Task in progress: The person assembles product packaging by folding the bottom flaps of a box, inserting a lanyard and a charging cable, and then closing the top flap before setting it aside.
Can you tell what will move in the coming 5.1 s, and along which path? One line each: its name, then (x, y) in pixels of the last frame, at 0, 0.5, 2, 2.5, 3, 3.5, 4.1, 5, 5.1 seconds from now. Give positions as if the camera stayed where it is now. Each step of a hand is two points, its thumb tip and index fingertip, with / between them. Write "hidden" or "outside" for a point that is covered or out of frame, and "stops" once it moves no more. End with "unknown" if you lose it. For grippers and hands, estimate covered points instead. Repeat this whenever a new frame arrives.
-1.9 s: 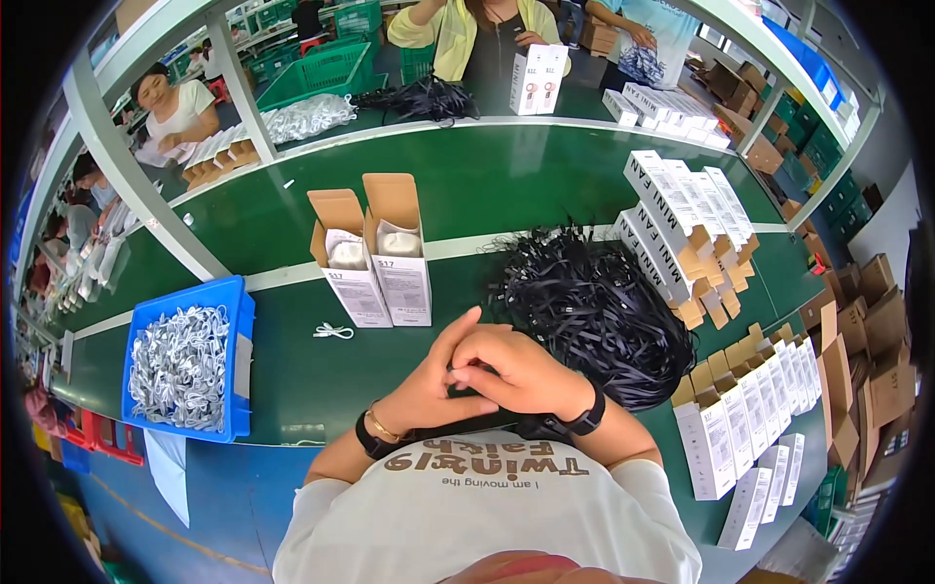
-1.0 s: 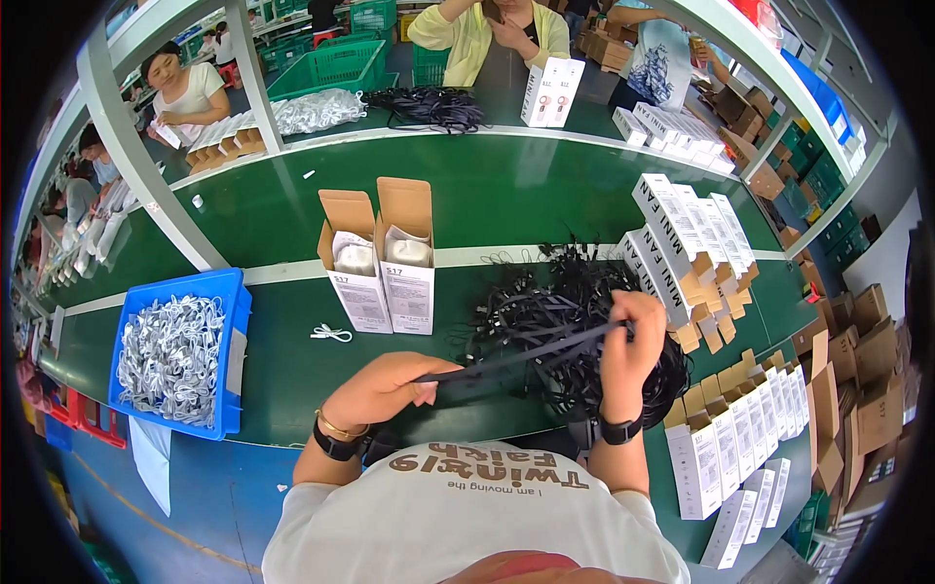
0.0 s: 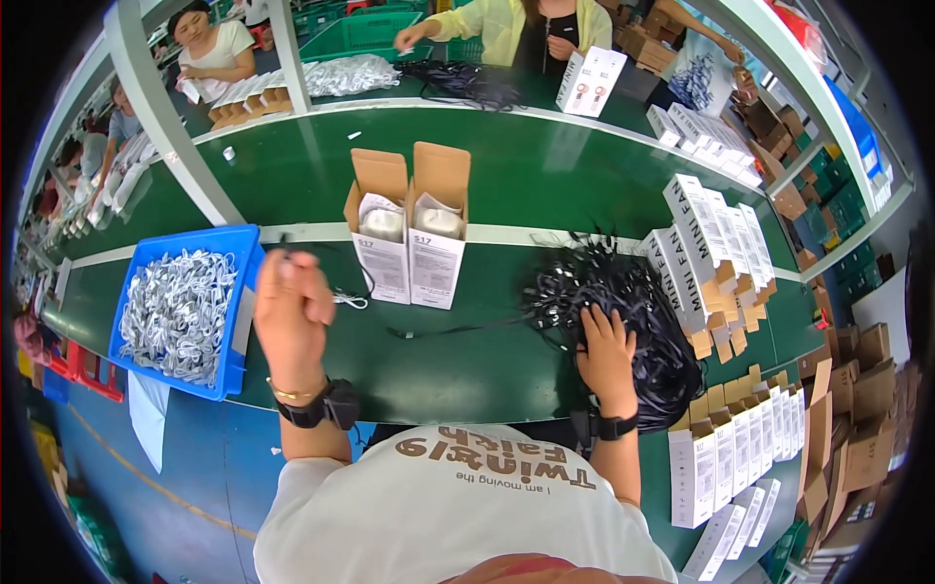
white mini fan box: (437, 248) (437, 248) (437, 248) (437, 248) (437, 248) (437, 248) (437, 248) (464, 258) (469, 289)
black lanyard: (289, 263) (484, 373) (540, 331) (491, 348) (502, 320) (495, 355) (475, 319) (476, 281) (485, 334)
coiled white charging cable: (349, 301) (349, 301) (349, 314) (491, 360) (501, 349) (500, 368) (480, 319) (465, 281) (478, 342)
left hand: (310, 270)/(327, 270) (470, 380)/(483, 376) (344, 328)/(343, 321) (484, 368)/(486, 334) (500, 357)/(498, 329) (486, 355)/(483, 349) (471, 350)/(464, 339) (456, 311)/(435, 264) (470, 317)/(455, 258)
right hand: (580, 345)/(580, 308) (510, 384)/(499, 365) (548, 336)/(534, 331) (497, 351)/(490, 344) (506, 328)/(506, 322) (504, 355)/(504, 349) (476, 330)/(467, 304) (484, 295)/(476, 266) (493, 335)/(484, 312)

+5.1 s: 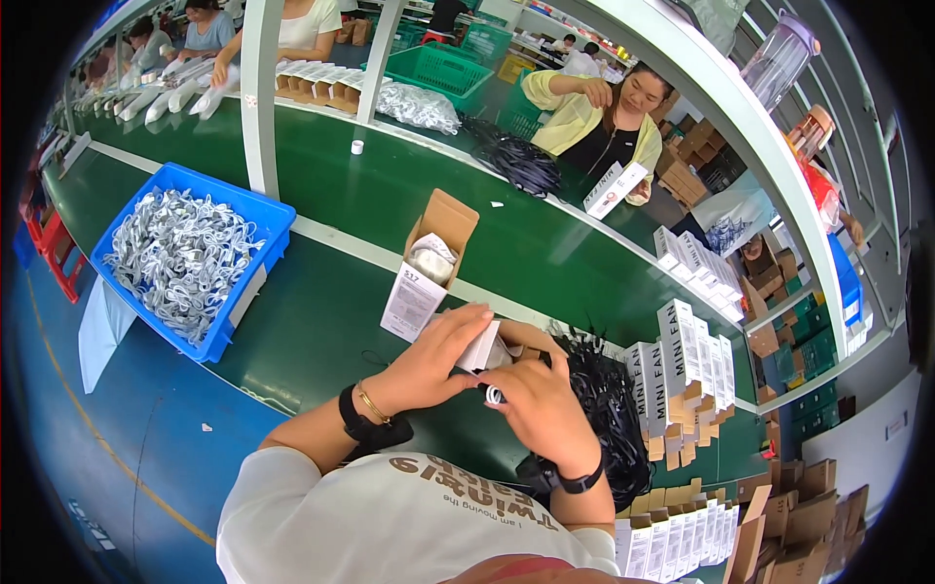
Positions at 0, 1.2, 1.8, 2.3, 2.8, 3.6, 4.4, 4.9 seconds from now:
white mini fan box: (489, 347) (501, 350) (512, 373) (535, 373) (504, 368) (506, 373) (503, 375) (495, 375)
black lanyard: (492, 391) (497, 371) (506, 395) hidden hidden (495, 397) hidden hidden
coiled white charging cable: (494, 396) (476, 361) hidden hidden hidden hidden hidden hidden
left hand: (478, 373)/(493, 317) (494, 390)/(486, 315) (496, 413)/(517, 363) (475, 398)/(483, 332) (488, 404)/(498, 334) (483, 411)/(504, 359) (478, 408)/(485, 346) (476, 414)/(482, 346)
right hand: (498, 394)/(499, 371) (559, 403)/(573, 346) (532, 383)/(537, 336) (513, 405)/(543, 369) (500, 402)/(525, 348) (513, 401)/(528, 344) (494, 412)/(493, 369) (499, 404)/(483, 378)

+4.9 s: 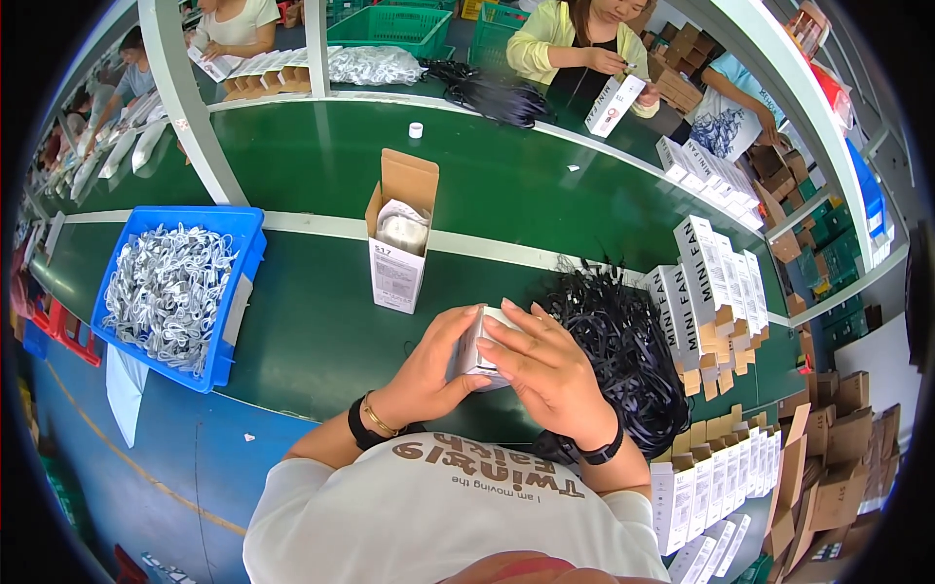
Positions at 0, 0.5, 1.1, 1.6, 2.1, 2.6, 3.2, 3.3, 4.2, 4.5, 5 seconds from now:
white mini fan box: (489, 347) (486, 347) (519, 327) (711, 554) (688, 570) stops
black lanyard: hidden hidden hidden hidden hidden (538, 385) (579, 330) (551, 325) (509, 335) (492, 343) (547, 357)
left hand: (487, 382)/(477, 309) (481, 381)/(472, 312) (475, 367)/(470, 294) (435, 389)/(464, 362) (440, 375)/(448, 370) (506, 383)/(512, 383) (403, 311)/(404, 311) (411, 308)/(412, 307) (465, 356)/(463, 355) (448, 352)/(444, 346) (190, 268)/(167, 242)
right hand: (507, 370)/(482, 348) (490, 386)/(468, 356) (491, 379)/(548, 321) (695, 557)/(740, 543) (679, 573)/(703, 555) (569, 409)/(579, 367) (672, 291)/(682, 285) (653, 295)/(659, 290) (568, 321)/(575, 286) (524, 355)/(518, 352) (585, 320)/(568, 327)

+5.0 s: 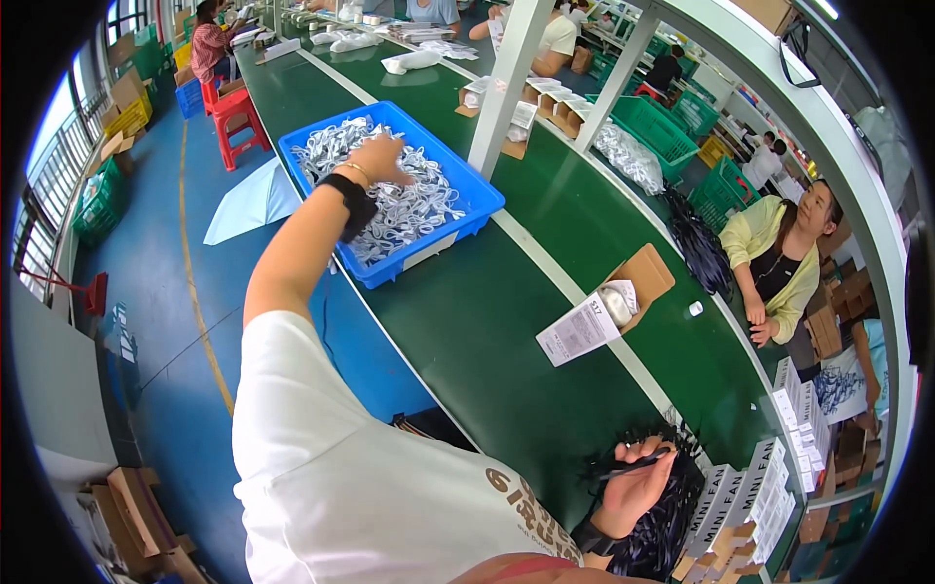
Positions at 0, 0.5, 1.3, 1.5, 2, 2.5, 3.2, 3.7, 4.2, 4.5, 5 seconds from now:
white mini fan box: (590, 321) (590, 321) (590, 321) (590, 321) (590, 321) (590, 321) (590, 321) (597, 325) (608, 383) (610, 414) (611, 411)
black lanyard: (631, 466) (626, 467) (610, 449) (611, 452) (615, 450) (576, 430) (603, 369) (611, 301) (618, 395) (617, 425) (606, 419)
coiled white charging cable: hidden hidden hidden (471, 202) (605, 457) (611, 423) (619, 368) (614, 294) (615, 381) (615, 416) hidden
left hand: (412, 184)/(406, 149) (397, 201)/(401, 170) (450, 175)/(455, 163) (463, 200)/(459, 187) (599, 454)/(611, 444) (568, 429)/(577, 423) (585, 371)/(595, 364) (580, 345)/(592, 283) (583, 407)/(613, 350) (581, 442)/(615, 384) (583, 437)/(619, 379)
right hand: (676, 457)/(661, 454) (651, 459)/(640, 456) (614, 453)/(616, 433) (611, 458)/(616, 438) (616, 455)/(622, 446) (577, 443)/(588, 436) (600, 382)/(598, 357) (619, 322)/(626, 299) (611, 408)/(623, 388) (615, 444)/(630, 426) (598, 446)/(615, 427)

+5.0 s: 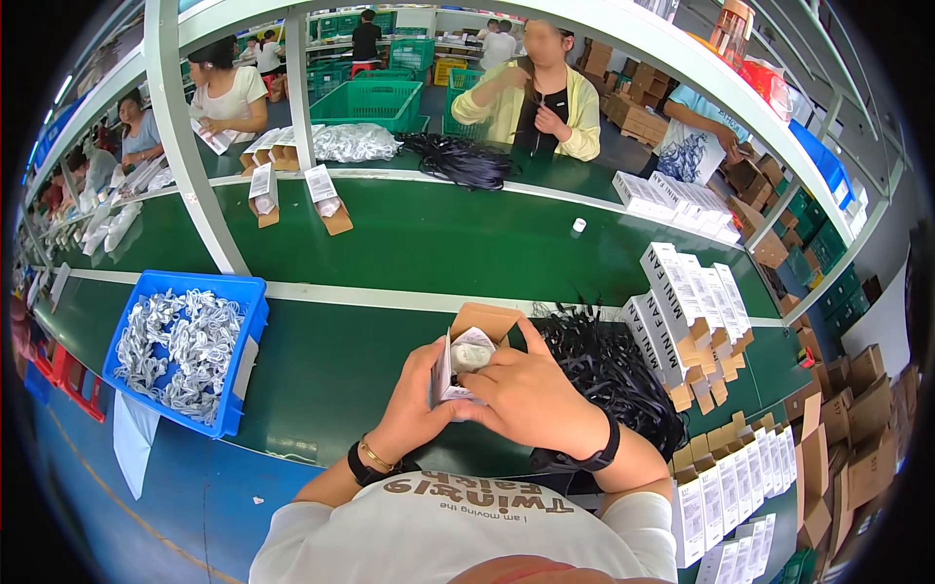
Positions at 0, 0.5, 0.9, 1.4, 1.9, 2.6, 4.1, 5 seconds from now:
white mini fan box: (467, 365) (462, 346) (471, 368) (466, 373) (475, 378) (463, 385) (533, 411) (546, 418)
black lanyard: (457, 381) (465, 349) (475, 386) (462, 392) (464, 394) hidden hidden hidden
left hand: (466, 403)/(445, 339) (451, 386)/(432, 332) (462, 404)/(458, 352) (472, 415)/(464, 361) (460, 413)/(458, 360) (469, 412)/(454, 346) (494, 396)/(498, 349) (507, 419)/(517, 388)
right hand: (474, 405)/(470, 381) (495, 385)/(483, 343) (504, 347)/(477, 333) (485, 379)/(482, 351) (493, 368)/(481, 348) (481, 408)/(463, 380) (531, 415)/(553, 390) (531, 436)/(548, 425)

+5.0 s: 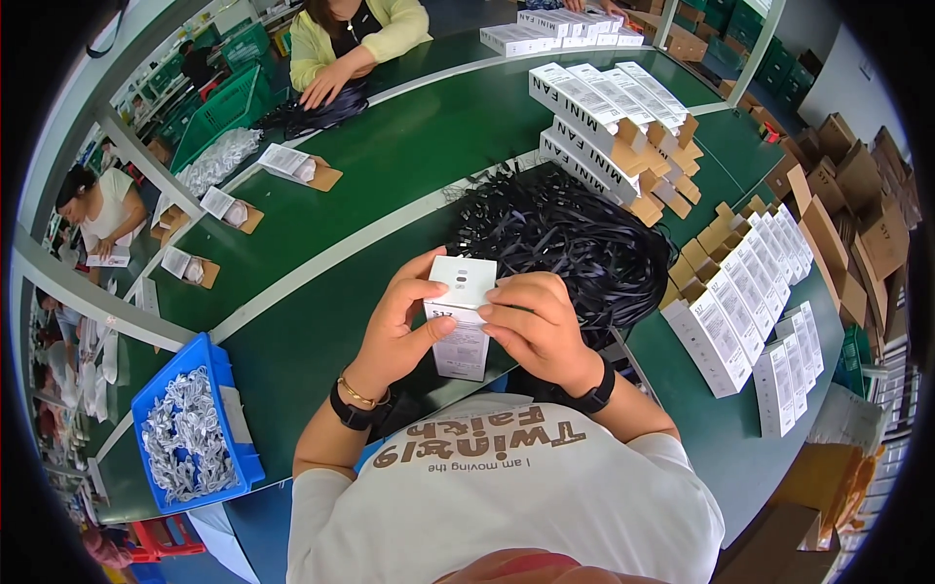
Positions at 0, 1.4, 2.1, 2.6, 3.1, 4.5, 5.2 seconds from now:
white mini fan box: (462, 314) (886, 261) (886, 261) (886, 261) (886, 261) hidden hidden
white mini fan box: (573, 99) (573, 99) (567, 97) (365, 182) (272, 320) (242, 334) (257, 316)
white mini fan box: (600, 92) (600, 92) (601, 89) (421, 212) (304, 304) (290, 264) (313, 246)
pair of white mini fan boxes: (643, 91) (643, 91) (643, 91) (643, 91) (643, 91) (655, 87) (387, 202)
left hand: (454, 325)/(444, 289) (741, 309)/(826, 179) (558, 92)/(545, 89) (347, 202)/(327, 172) (255, 310)/(236, 292) (236, 331)/(226, 305) (353, 273)/(293, 261)
right hand: (488, 331)/(493, 312) (736, 260)/(743, 217) (623, 126)/(629, 100) (419, 142)/(410, 132) (257, 293)/(257, 291) (703, 82)/(701, 72) (416, 122)/(407, 124)

